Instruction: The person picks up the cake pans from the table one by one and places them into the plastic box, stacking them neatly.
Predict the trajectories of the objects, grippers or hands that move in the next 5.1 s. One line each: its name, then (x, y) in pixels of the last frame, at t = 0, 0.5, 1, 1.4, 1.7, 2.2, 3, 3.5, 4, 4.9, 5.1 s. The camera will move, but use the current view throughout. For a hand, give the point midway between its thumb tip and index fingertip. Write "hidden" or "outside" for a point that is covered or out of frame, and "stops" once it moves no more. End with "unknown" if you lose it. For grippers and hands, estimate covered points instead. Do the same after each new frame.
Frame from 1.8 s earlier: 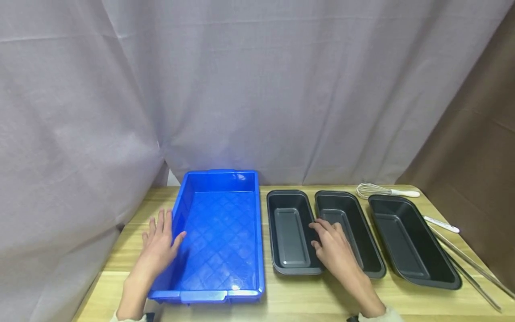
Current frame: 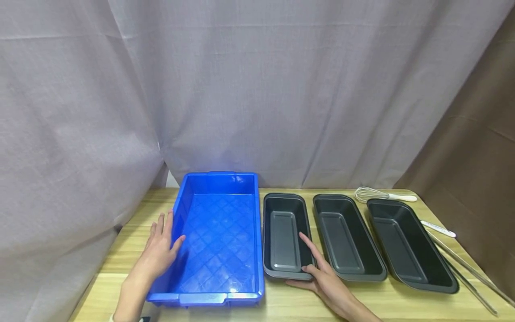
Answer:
dark metal loaf pan: (288, 235) (294, 229) (289, 216) (259, 209) (237, 210) (218, 216) (207, 226) (210, 225) (204, 228) stops
right hand: (311, 249) (313, 244) (310, 231) (284, 223) (264, 223) (242, 225) (232, 235) (234, 238) (253, 224) (379, 246) (371, 245)

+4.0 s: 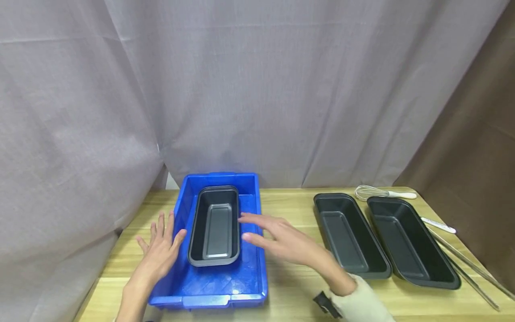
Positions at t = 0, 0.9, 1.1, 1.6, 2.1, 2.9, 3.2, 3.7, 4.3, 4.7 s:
dark metal loaf pan: (350, 234) (348, 235) (341, 234) (328, 233) (318, 229) (309, 225) (302, 220) (288, 210) (252, 211) (230, 215)
right hand: (256, 224) (381, 244) (373, 243) (356, 240) (344, 234) (329, 235) (321, 234) (307, 230) (273, 227) (254, 228)

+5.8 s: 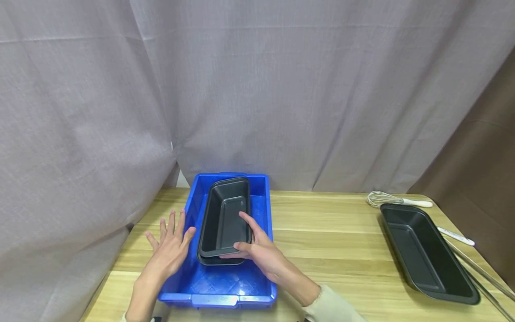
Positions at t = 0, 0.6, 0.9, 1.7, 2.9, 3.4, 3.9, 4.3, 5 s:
dark metal loaf pan: (427, 253) (427, 253) (427, 253) (427, 253) (427, 253) (427, 253) (421, 250) (417, 248) (399, 241)
right hand: (246, 228) (241, 230) (243, 231) (244, 243) (407, 251) unknown

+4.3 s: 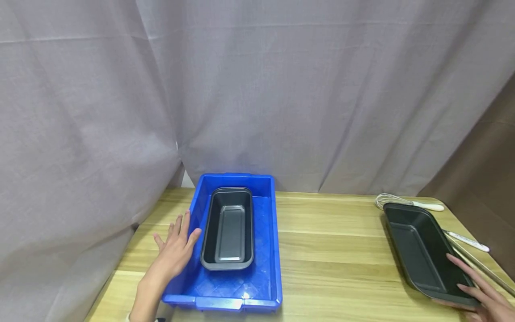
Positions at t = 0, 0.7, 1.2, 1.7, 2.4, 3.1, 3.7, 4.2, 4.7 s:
dark metal loaf pan: (429, 254) (409, 246) (401, 238) (381, 231) (324, 219) (273, 211) (232, 221) (227, 223) (225, 225)
right hand: (462, 267) (432, 260) (422, 258) (402, 255) (348, 240) (292, 230) (253, 237) (243, 239) (242, 240)

